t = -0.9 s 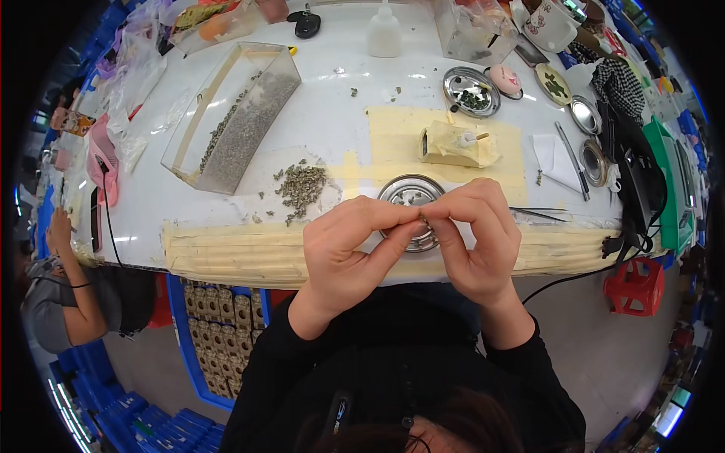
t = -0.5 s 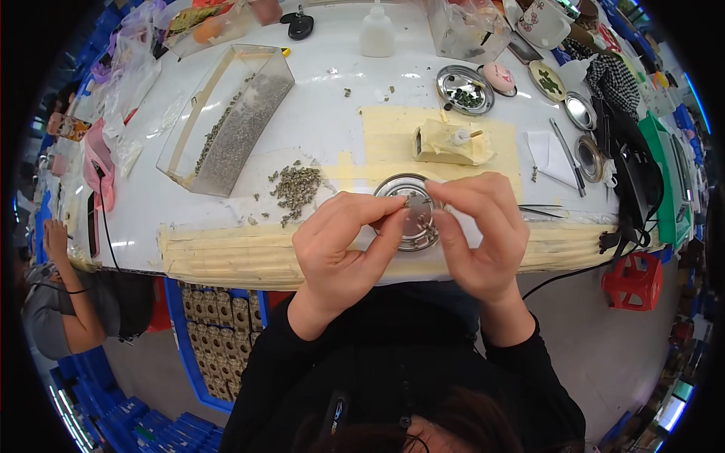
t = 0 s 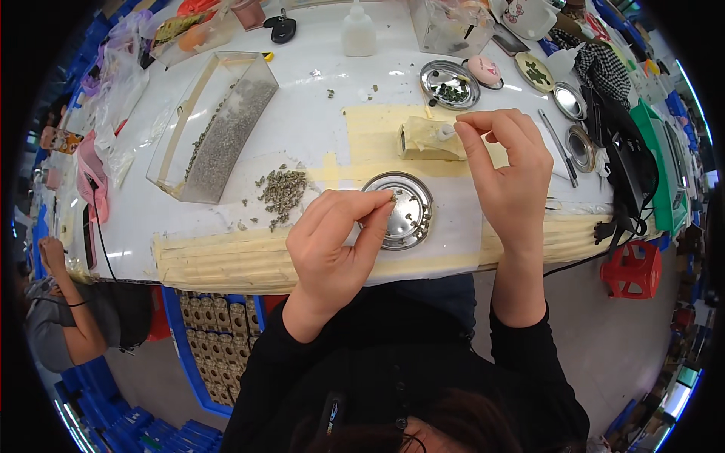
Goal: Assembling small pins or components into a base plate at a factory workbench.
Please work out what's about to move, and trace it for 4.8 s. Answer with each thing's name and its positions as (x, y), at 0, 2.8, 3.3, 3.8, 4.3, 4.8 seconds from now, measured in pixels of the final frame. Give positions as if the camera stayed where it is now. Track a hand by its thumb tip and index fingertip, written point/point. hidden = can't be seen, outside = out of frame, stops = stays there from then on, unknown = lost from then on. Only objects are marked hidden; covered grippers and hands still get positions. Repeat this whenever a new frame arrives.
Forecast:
small metal jewelry piece: (393, 198) hidden (406, 206) (393, 201) (399, 204) (399, 203)
thin glue applicator needle: (457, 128) (436, 194) (457, 183) (457, 154) (456, 128) (456, 128)
right hand: (463, 130)/(468, 126) (451, 184)/(445, 178) (477, 169)/(466, 168) (465, 120)/(471, 116) (403, 206)/(407, 204) (406, 202)/(413, 197)

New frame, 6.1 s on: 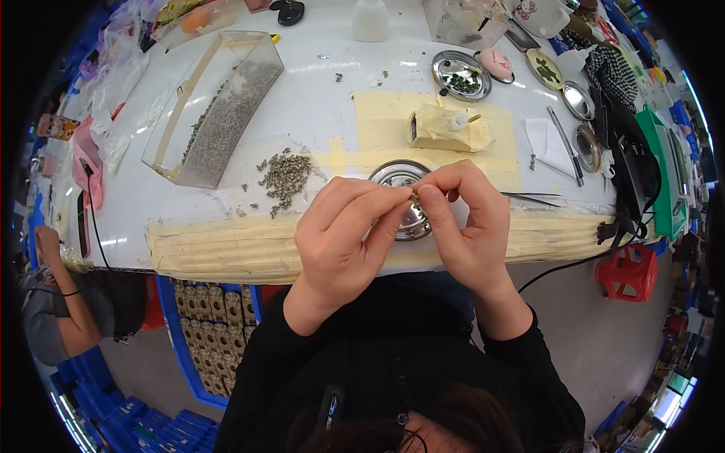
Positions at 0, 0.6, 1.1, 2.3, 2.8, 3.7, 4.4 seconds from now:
small metal jewelry piece: (415, 196) (413, 197) (407, 193) (408, 197) (410, 195) (404, 187) (399, 189)

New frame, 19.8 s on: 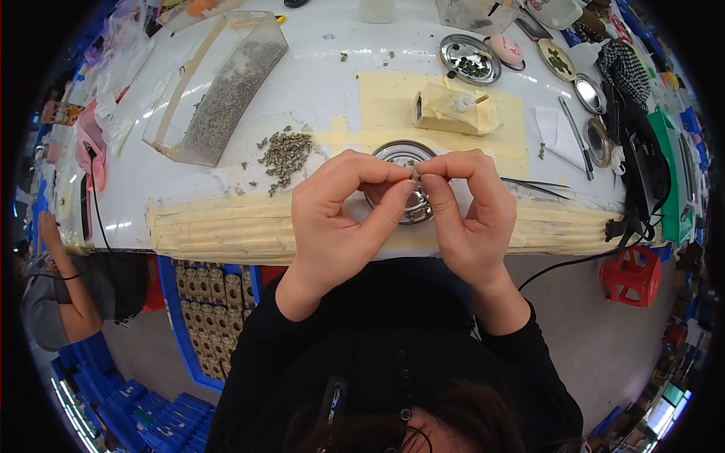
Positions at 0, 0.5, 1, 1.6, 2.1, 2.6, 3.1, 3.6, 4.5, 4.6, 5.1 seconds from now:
small metal jewelry piece: (416, 176) (409, 172) (412, 171) (407, 175) (402, 176) (407, 181) (402, 172) (405, 172) (414, 196) (421, 192) (406, 181)
right hand: (421, 177)/(424, 171) (418, 180)/(419, 172) (418, 182)/(420, 167) (415, 185)/(417, 176) (409, 191)/(414, 182) (411, 189)/(417, 181) (414, 194)/(408, 174) (418, 195)/(414, 173) (421, 201)/(416, 183) (427, 197)/(424, 176) (455, 190)/(460, 170)

